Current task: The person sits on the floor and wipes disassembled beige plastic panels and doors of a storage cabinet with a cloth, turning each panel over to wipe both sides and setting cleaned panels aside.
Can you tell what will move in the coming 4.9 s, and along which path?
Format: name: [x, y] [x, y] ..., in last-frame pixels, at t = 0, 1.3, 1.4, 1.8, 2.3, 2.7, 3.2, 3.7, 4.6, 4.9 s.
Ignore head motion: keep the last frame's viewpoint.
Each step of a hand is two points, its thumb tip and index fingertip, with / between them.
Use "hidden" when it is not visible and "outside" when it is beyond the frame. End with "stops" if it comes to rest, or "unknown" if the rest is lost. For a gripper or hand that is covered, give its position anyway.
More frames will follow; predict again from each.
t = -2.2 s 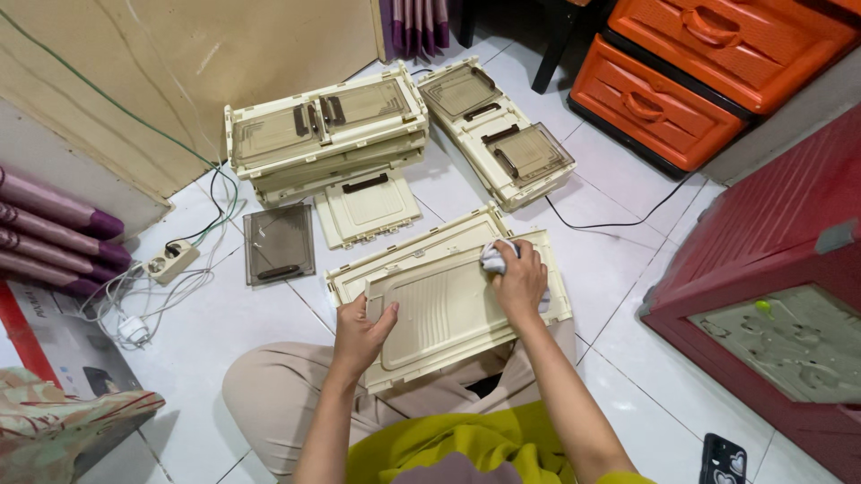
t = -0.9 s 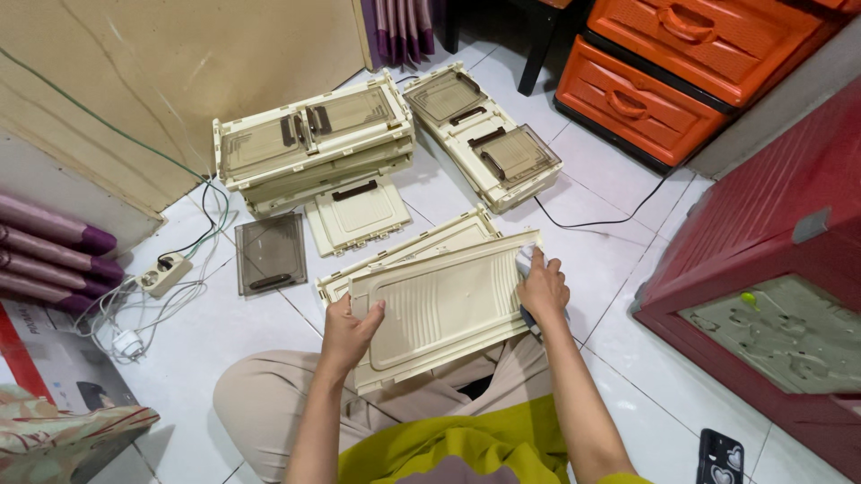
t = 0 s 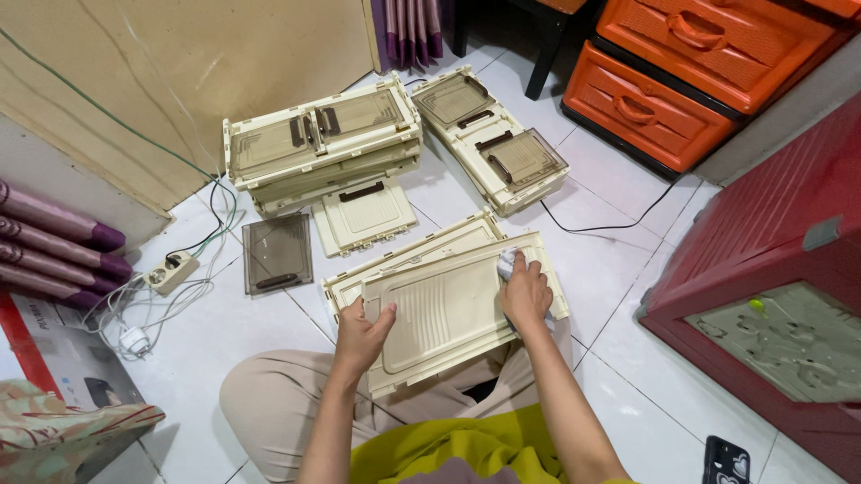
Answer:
white cloth with dark stripes: [518, 277] [429, 320] [427, 305] [426, 326] [491, 305] [534, 294] [436, 335] [417, 302] [427, 296] [433, 339]
left hand: [392, 304]/[390, 299] [360, 285]/[386, 297] [364, 287]/[385, 301] [349, 285]/[374, 291] [356, 280]/[370, 305] [362, 287]/[382, 306] [354, 295]/[380, 299] [357, 301]/[378, 307] [362, 295]/[382, 303] [358, 287]/[376, 296]
right hand: [506, 289]/[521, 254] [411, 334]/[389, 307] [406, 315]/[389, 286] [390, 353]/[382, 320] [463, 323]/[456, 302] [498, 282]/[507, 263] [401, 364]/[395, 332] [381, 316]/[381, 283] [394, 308]/[398, 280] [408, 373]/[401, 344]

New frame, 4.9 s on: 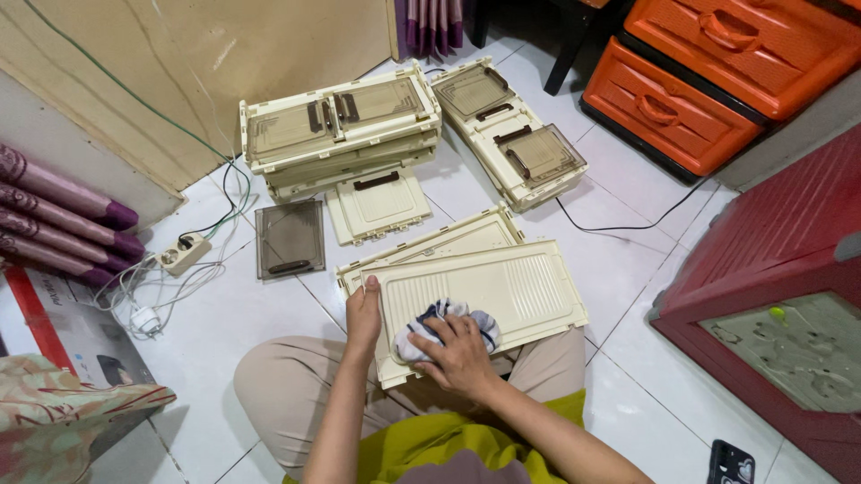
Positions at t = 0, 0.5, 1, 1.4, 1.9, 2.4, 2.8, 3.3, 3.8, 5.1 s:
beige ribbed plastic panel: [479, 309] [478, 307] [449, 288] [465, 284] [482, 299] [478, 302] [477, 301] [493, 312] stops
white cloth with dark stripes: [445, 332] [436, 356] [454, 355] [450, 363] [513, 355] [592, 340] [489, 364] [454, 304] [544, 286] [563, 267]
left hand: [371, 277]/[388, 287] [368, 278]/[382, 293] [362, 267]/[372, 290] [356, 267]/[372, 285] [375, 272]/[388, 278] [378, 276]/[387, 281] [376, 279]/[386, 281] [390, 283]/[405, 301] [400, 290]/[395, 318] [427, 294]/[421, 305]
right hand: [419, 365]/[413, 336] [402, 396]/[393, 368] [424, 371]/[422, 344] [409, 389]/[408, 356] [467, 355]/[469, 340] [534, 312]/[549, 307] [439, 362]/[447, 352] [421, 293]/[429, 270] [530, 256]/[544, 245] [549, 240]/[576, 232]

